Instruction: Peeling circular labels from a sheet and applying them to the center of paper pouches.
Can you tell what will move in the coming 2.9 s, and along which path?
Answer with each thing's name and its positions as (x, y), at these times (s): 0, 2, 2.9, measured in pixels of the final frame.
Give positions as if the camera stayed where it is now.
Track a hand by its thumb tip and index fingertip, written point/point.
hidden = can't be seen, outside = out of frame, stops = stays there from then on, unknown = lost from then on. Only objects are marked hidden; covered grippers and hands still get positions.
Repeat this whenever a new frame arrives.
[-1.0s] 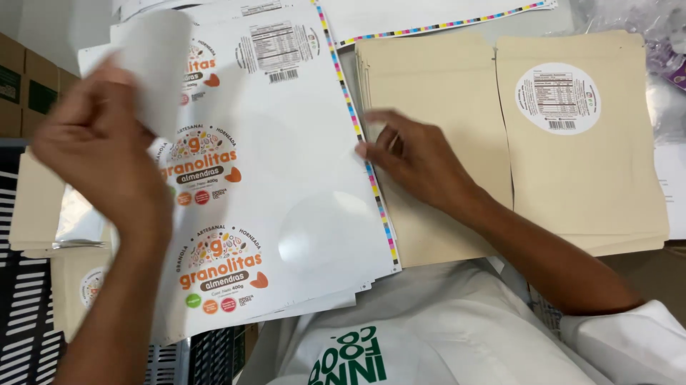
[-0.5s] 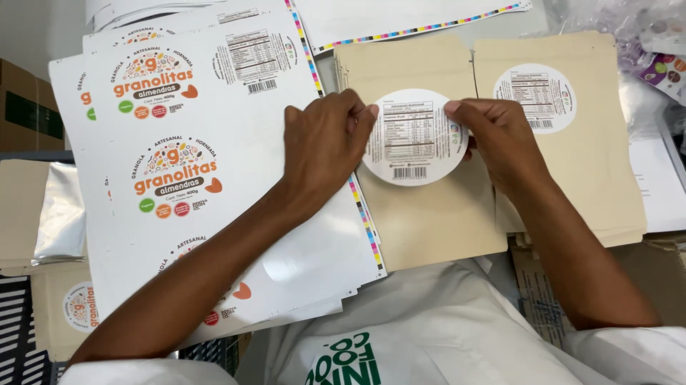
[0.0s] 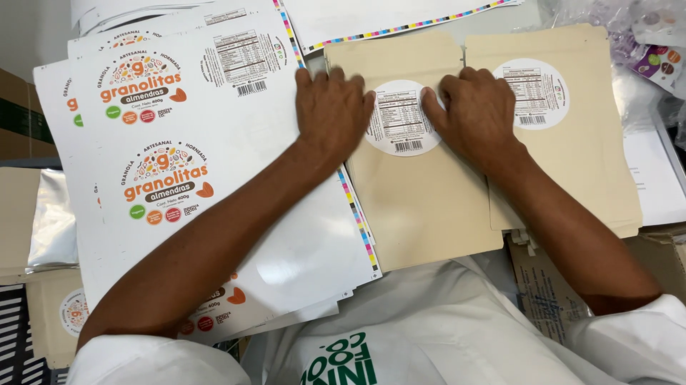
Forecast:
round nutrition label: (403, 118) (507, 103) (507, 103)
white granolitas label sheet: (220, 169) (256, 176) (370, 42)
round nutrition label: (244, 62) (300, 56) hidden
left hand: (371, 92)/(357, 78) (330, 32)/outside outside/(63, 1)
right hand: (428, 90)/(452, 105) (338, 91)/(336, 87) (489, 21)/(495, 17)

